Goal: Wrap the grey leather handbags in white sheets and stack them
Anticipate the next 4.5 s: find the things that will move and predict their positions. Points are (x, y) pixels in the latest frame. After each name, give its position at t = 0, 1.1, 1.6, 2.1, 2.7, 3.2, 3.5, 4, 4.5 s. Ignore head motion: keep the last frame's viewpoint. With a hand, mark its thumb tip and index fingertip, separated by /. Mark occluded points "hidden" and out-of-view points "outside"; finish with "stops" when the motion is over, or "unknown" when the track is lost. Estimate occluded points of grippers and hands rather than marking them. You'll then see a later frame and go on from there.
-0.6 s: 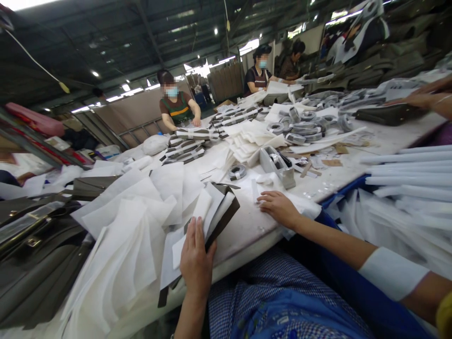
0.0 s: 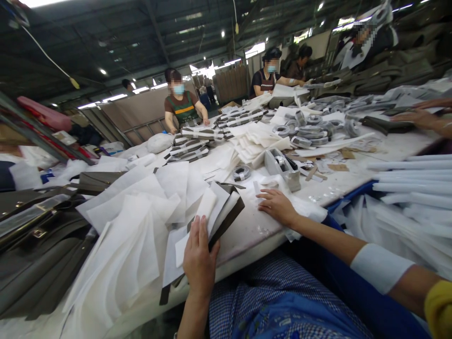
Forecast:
grey handbag with white sheet and foam pad: (203, 227) (200, 225) (206, 224) (218, 228) (226, 231) (226, 229) (224, 230) stops
narrow white wrapping strip: (281, 195) (259, 203) hidden hidden (217, 194) (217, 191) (218, 189) (236, 208) (243, 211)
left hand: (212, 238)/(202, 217) (208, 239)/(198, 218) (213, 239)/(208, 218) (222, 244)/(224, 222) (238, 243)/(243, 225) (238, 242)/(241, 226) (236, 243)/(239, 225) (233, 239)/(235, 220) (238, 237)/(239, 217)
right hand: (260, 207)/(260, 208) (244, 189)/(244, 187) unknown

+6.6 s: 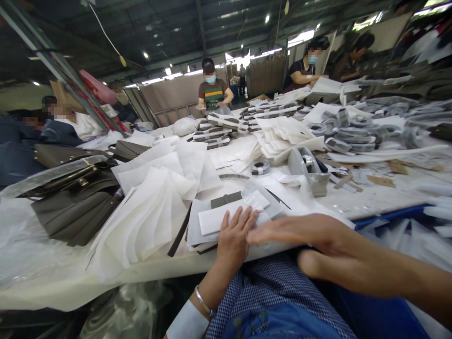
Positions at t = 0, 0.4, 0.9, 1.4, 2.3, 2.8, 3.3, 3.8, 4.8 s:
left hand: (247, 230)/(256, 212) (248, 230)/(256, 211) (248, 230)/(256, 212) (249, 231)/(256, 211) (248, 230)/(256, 212) (249, 229)/(254, 210) (258, 227)/(255, 208) (254, 224)/(256, 209) (254, 224)/(255, 209)
right hand: (272, 240)/(250, 227) (240, 199)/(240, 199) (277, 216)/(268, 207) (270, 242)/(256, 239) (264, 217)/(259, 216) (272, 229)/(263, 231) (267, 230)/(259, 229) (283, 242)/(266, 234) (278, 243)/(261, 243)

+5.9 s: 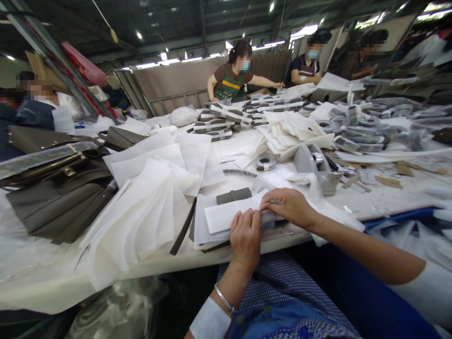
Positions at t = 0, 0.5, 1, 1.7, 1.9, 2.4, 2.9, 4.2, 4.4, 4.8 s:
right hand: (264, 204)/(262, 207) (256, 204)/(258, 205) (311, 206)/(303, 200) (343, 173)/(338, 175) (331, 158)/(332, 168) (324, 164)/(331, 171) (346, 156)/(343, 159) (298, 219)/(303, 218) (273, 212)/(281, 208) (263, 206)/(264, 206)

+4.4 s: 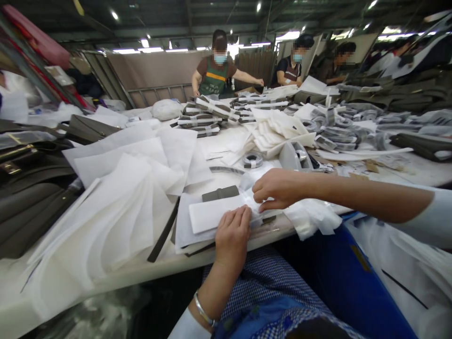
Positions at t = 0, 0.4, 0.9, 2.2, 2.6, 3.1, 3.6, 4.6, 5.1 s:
grey handbag with white sheet and foam pad: (223, 213) (224, 214) (226, 213) (227, 212) (228, 213) (227, 212) (226, 210) (209, 196) (212, 191)
narrow white wrapping strip: (251, 203) (249, 209) (250, 204) (254, 207) (256, 211) (255, 217) (255, 207) (236, 180) (230, 176)
narrow white wrapping strip: hidden hidden hidden hidden hidden hidden hidden (275, 186) (252, 205)
left hand: (247, 222)/(251, 208) (245, 222)/(248, 207) (248, 224)/(252, 212) (248, 224)/(252, 211) (248, 224)/(253, 212) (234, 229)/(240, 213) (212, 238)/(219, 219) (199, 222)/(197, 200) (200, 220)/(197, 198)
right hand: (260, 210)/(268, 206) (250, 204)/(251, 204) (243, 202)/(244, 196) (240, 198)/(228, 185) (238, 187)/(231, 186) (253, 226)/(241, 206) (255, 240)/(248, 235) (271, 196)/(266, 197) (234, 217)/(232, 197)

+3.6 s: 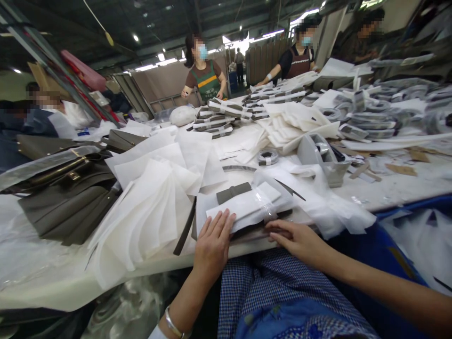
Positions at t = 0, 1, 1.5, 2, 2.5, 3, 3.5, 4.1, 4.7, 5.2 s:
grey handbag with white sheet and foam pad: (242, 207) (225, 193) (228, 189) (263, 198) (268, 206) (262, 214) (262, 214) (269, 210) (265, 211) (263, 209)
narrow white wrapping strip: (266, 201) (246, 176) (241, 173) (287, 196) (291, 203) stops
narrow white wrapping strip: hidden (292, 183) (268, 202) (252, 190) (237, 180) (233, 182) (228, 194) (241, 217) (251, 224) (249, 219)
left hand: (229, 233)/(235, 215) (217, 218)/(214, 197) (218, 216)/(214, 196) (244, 226)/(251, 212) (256, 232)/(268, 221) (261, 240)/(272, 228) (260, 238)/(269, 225) (254, 241)/(253, 228) (253, 238)/(258, 224) (250, 229)/(257, 217)
right hand: (272, 236)/(265, 232) (289, 193)/(284, 194) (251, 214)/(248, 195) unknown

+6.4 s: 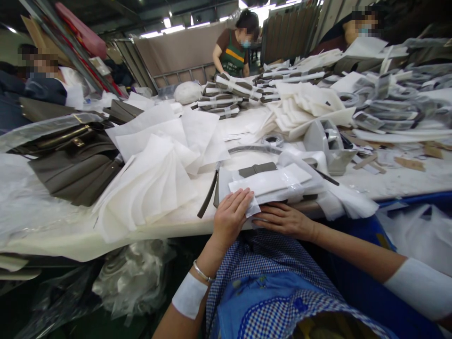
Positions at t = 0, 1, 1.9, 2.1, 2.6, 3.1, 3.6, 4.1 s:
grey handbag with white sheet and foam pad: (267, 187) (266, 183) (265, 184) (265, 183) (266, 184) (265, 184) (263, 183) (258, 181)
narrow white wrapping strip: (245, 198) (246, 200) (246, 202) (244, 200) (242, 197) (251, 218) (246, 194) (240, 191)
left hand: (251, 210)/(253, 193) (245, 207)/(252, 193) (247, 210)/(251, 194) (245, 208)/(251, 195) (244, 208)/(252, 195) (243, 207)/(250, 195) (242, 207)/(245, 197) (241, 205)/(246, 195)
right hand: (270, 223)/(255, 226) (267, 243)/(254, 241) (259, 210)/(250, 209) (264, 213)/(253, 213) (261, 224)/(251, 226) (266, 235)/(253, 237) (254, 190)/(250, 191) (239, 184)/(241, 183)

